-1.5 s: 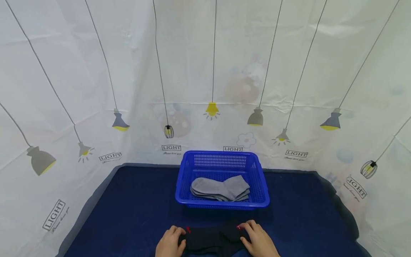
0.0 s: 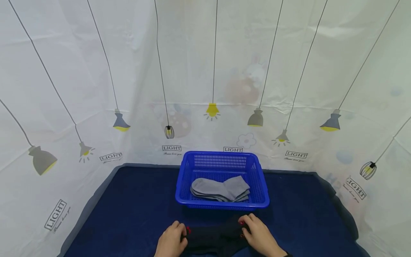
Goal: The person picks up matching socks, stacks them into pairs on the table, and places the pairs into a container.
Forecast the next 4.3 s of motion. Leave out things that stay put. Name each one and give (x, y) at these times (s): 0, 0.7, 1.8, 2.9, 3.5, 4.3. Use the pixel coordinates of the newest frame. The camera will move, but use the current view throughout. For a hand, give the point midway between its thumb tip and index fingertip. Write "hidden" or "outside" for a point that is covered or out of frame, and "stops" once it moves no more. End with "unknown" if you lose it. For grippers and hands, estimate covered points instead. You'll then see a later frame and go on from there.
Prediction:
left hand: (186, 233) (188, 237) (189, 234) (187, 231) (187, 229) (199, 237)
right hand: (239, 222) (241, 228) (240, 226) (238, 233) (240, 233) (230, 238)

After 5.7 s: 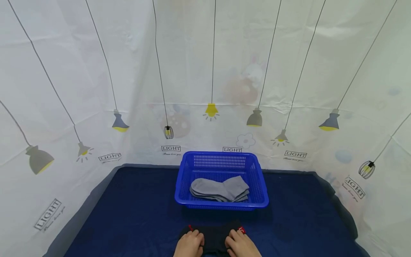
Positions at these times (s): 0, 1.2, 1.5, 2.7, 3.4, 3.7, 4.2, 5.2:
pair of black socks with red marks: (214, 239) (214, 239) (214, 239) (213, 239) (212, 239) (212, 239) (213, 240) (217, 229)
left hand: (201, 242) (196, 235) (191, 230) (189, 232) (188, 232) (188, 231) (189, 231) (190, 219)
right hand: (227, 244) (232, 237) (238, 231) (235, 226) (234, 227) (234, 227) (236, 231) (244, 218)

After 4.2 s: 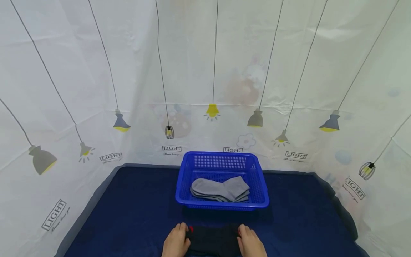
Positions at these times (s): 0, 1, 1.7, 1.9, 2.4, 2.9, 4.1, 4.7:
pair of black socks with red marks: (214, 240) (218, 229) (218, 214) (219, 208) (221, 196) (221, 191) (221, 188) (222, 186)
left hand: (189, 231) (191, 219) (191, 205) (192, 201) (194, 190) (195, 184) (198, 179) (200, 177)
right hand: (237, 231) (245, 218) (246, 204) (246, 201) (248, 189) (247, 182) (244, 178) (243, 175)

